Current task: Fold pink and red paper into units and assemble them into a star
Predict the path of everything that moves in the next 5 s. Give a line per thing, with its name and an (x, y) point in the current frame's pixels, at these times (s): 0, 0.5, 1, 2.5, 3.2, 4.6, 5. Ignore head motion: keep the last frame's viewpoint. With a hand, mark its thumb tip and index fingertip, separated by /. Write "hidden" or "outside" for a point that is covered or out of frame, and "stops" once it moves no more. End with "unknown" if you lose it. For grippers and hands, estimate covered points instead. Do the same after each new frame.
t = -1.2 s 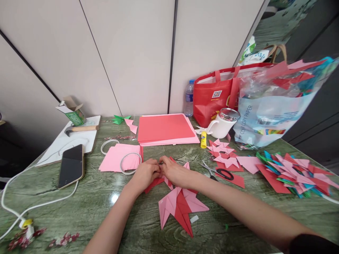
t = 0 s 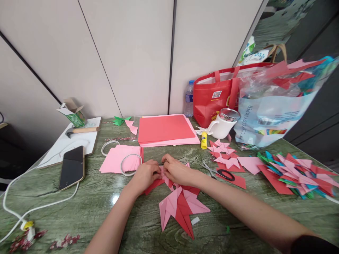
left hand: (161, 175)/(161, 178) (161, 176)/(161, 178) (161, 176)/(161, 179) (159, 173)/(162, 177) (160, 169)/(162, 173) (161, 167)/(163, 170) (158, 173)/(166, 167)
right hand: (165, 171)/(165, 174) (163, 173)/(164, 176) (166, 172)/(163, 174) (167, 161)/(165, 166) (175, 170)/(172, 167) (173, 174)/(167, 170) (173, 173)/(168, 172)

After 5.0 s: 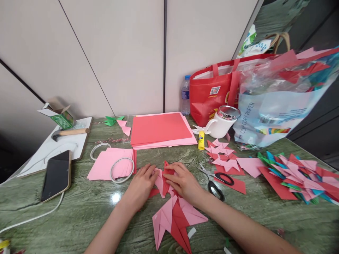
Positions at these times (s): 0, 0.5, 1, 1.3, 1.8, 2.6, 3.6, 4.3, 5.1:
folded red paper unit: (154, 193) (155, 198) (157, 200) (158, 199) (157, 198) (157, 194) hidden (156, 195) (129, 205)
left hand: (151, 179)/(160, 172) (150, 183)/(160, 174) (150, 185)/(158, 174) (150, 186)/(158, 175) (149, 185)/(156, 173) (149, 185)/(157, 174) (147, 187)/(155, 175) (148, 188)/(156, 177) (158, 192)/(157, 179)
right hand: (167, 179)/(162, 178) (164, 187)/(162, 179) (165, 186)/(162, 179) (164, 187)/(162, 177) (163, 192)/(162, 174) (163, 194)/(162, 174) (167, 183)/(162, 180) (172, 228)/(168, 182) (172, 222)/(169, 184)

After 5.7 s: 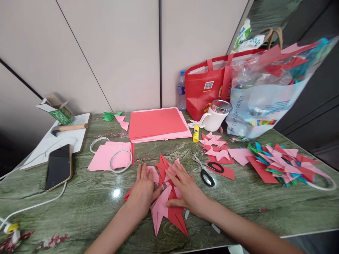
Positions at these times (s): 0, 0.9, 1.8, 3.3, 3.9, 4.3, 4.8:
left hand: (157, 185)/(152, 172) (161, 182)/(154, 171) (156, 184)/(157, 174) (158, 185)/(157, 179) (144, 175)/(141, 168) (147, 175)/(145, 162) (148, 178)/(151, 166)
right hand: (166, 206)/(164, 172) (166, 208)/(168, 186) (166, 209)/(165, 174) (166, 207)/(165, 174) (166, 205)/(165, 177) (165, 205)/(165, 178) (166, 170)/(165, 167)

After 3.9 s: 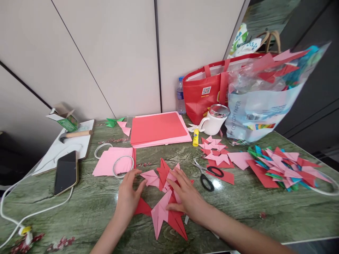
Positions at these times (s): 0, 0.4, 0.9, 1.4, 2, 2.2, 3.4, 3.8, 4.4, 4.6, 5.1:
partly assembled pink and red paper star: (171, 199) (170, 197) (170, 198) (173, 203) (178, 203) (178, 202) (180, 206) (180, 208) (166, 188) (166, 188) (169, 192)
folded pink paper unit: (151, 179) (151, 178) (152, 178) (152, 180) (152, 186) (151, 184) (158, 188) (159, 189) (151, 174) stops
folded red paper unit: (142, 207) (142, 207) (142, 207) (142, 207) (142, 207) (142, 207) (144, 211) (140, 209) (130, 197) (128, 195) (129, 193)
left hand: (145, 180)/(142, 173) (149, 180)/(147, 167) (150, 182)/(152, 171) (151, 184)/(154, 172) (149, 182)/(152, 179) (148, 181)/(150, 177) (160, 186)/(162, 180) (156, 186)/(158, 180) (149, 177)/(153, 174) (151, 180)/(155, 177) (151, 182)/(156, 176)
right hand: (167, 209)/(166, 181) (166, 210)/(166, 182) (167, 175)/(166, 171) (164, 175)/(164, 167) (168, 172)/(167, 171) (169, 171)/(167, 171) (172, 175)/(169, 171) (182, 237)/(169, 198) (164, 206)/(158, 178) (165, 195)/(157, 171) unknown

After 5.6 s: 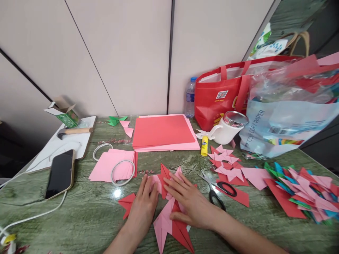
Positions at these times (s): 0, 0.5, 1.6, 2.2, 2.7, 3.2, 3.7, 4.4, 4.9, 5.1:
left hand: (154, 194)/(158, 186) (154, 195)/(158, 186) (155, 194)/(159, 186) (150, 199)/(160, 187) stops

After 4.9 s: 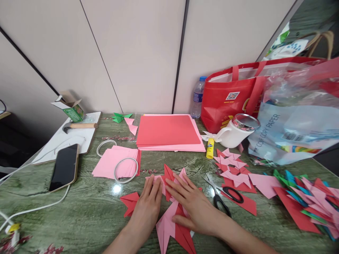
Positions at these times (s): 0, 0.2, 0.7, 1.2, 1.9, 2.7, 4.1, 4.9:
partly assembled pink and red paper star: (176, 209) (176, 209) (176, 209) (176, 211) (175, 210) (179, 218) (174, 208) (173, 208)
left hand: (152, 199)/(164, 183) (152, 200)/(164, 184) (152, 200)/(163, 186) (159, 199)/(164, 183) (157, 195)/(164, 183) (167, 229)/(173, 215) outside/(187, 241) (174, 206)/(177, 187)
right hand: (174, 218)/(164, 188) (174, 219)/(164, 189) (174, 219)/(164, 188) (174, 219)/(164, 189) (173, 223)/(165, 189) (194, 224)/(185, 191) (177, 197)/(165, 189) (186, 204)/(178, 190)

